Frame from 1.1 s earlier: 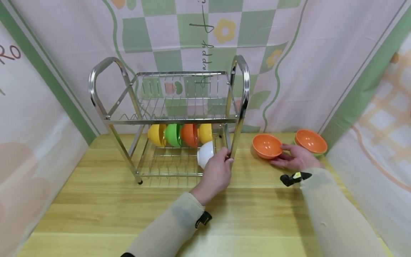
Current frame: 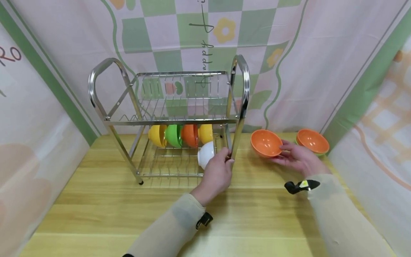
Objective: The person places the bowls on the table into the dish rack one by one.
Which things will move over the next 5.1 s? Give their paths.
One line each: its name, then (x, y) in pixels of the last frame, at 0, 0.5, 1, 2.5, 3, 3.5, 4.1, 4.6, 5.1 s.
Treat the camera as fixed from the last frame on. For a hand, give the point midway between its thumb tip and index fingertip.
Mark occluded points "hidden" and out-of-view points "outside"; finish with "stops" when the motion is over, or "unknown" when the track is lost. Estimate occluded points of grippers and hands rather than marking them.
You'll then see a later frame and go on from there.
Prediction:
orange bowl: (266, 143) (269, 147) (271, 153) (260, 175) (260, 177) (258, 180) (248, 182) (243, 182) (237, 185)
left hand: (242, 159) (243, 159) (242, 159) (241, 157) (241, 155) (240, 163) (239, 176) (235, 175) (228, 176)
right hand: (288, 144) (291, 145) (293, 150) (283, 168) (282, 170) (280, 173) (273, 175) (269, 176) (267, 168)

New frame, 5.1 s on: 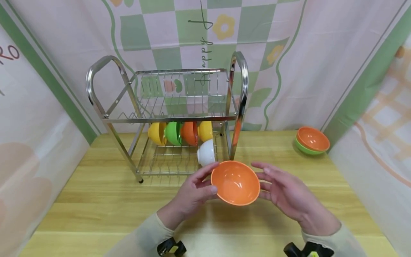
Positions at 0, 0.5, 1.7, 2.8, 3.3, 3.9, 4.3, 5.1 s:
orange bowl: (235, 183) (211, 177) (173, 154) (176, 154) (178, 154) (181, 154) (185, 154) (189, 154)
left hand: (227, 174) (203, 170) (170, 153) (185, 156) (190, 155) (195, 155) (199, 155) (205, 154)
right hand: (266, 166) (257, 135) (238, 133) stops

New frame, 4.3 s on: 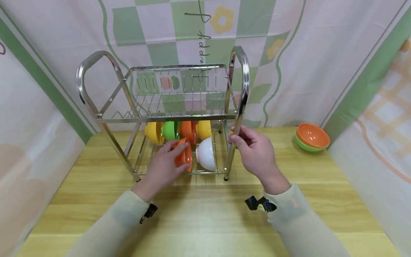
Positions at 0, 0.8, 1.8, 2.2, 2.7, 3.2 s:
left hand: (197, 154) (204, 153) (204, 153) (209, 149) (233, 152) (242, 152)

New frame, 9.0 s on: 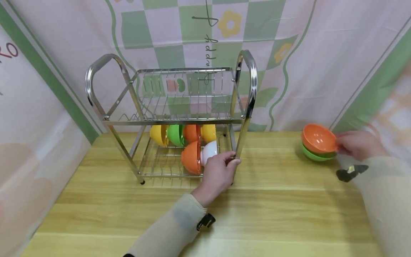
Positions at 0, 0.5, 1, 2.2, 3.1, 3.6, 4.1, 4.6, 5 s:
orange bowl: (319, 138) (316, 140) (311, 149) (280, 174) (262, 184) (251, 188) (240, 190) (238, 191) (236, 191)
left hand: (249, 158) (249, 157) (249, 157) (250, 157) (241, 170) (235, 173) (231, 177) (228, 179) (227, 179)
right hand: (341, 144) (337, 141) (335, 151) (303, 170) (287, 177) (276, 181) (266, 183) (264, 185) (262, 186)

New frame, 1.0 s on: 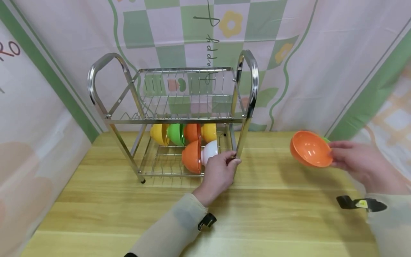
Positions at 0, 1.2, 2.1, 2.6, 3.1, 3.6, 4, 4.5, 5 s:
orange bowl: (311, 149) (280, 173) (262, 184) (251, 187) (241, 189) (238, 190) (237, 190) (228, 186) (206, 178)
left hand: (249, 157) (251, 156) (241, 169) (235, 173) (232, 176) (229, 178) (228, 178) (217, 173) (195, 168)
right hand: (335, 151) (303, 170) (287, 176) (276, 180) (266, 183) (264, 184) (262, 185) (266, 167) (271, 140)

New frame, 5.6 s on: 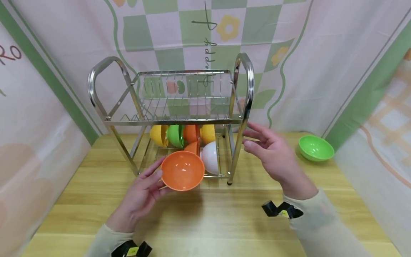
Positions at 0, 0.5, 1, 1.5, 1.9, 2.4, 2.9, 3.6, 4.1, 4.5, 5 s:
orange bowl: (182, 171) (164, 167) (158, 161) (161, 160) (163, 157) (166, 156) (168, 155) (174, 157) (175, 157) (176, 157) (179, 156)
left hand: (172, 164) (155, 161) (153, 158) (162, 157) (170, 152) (176, 150) (180, 151) (184, 151) (186, 152) (187, 151) (198, 145)
right hand: (253, 133) (244, 139) (243, 140) (243, 140) (243, 140) (243, 140) (243, 141) stops

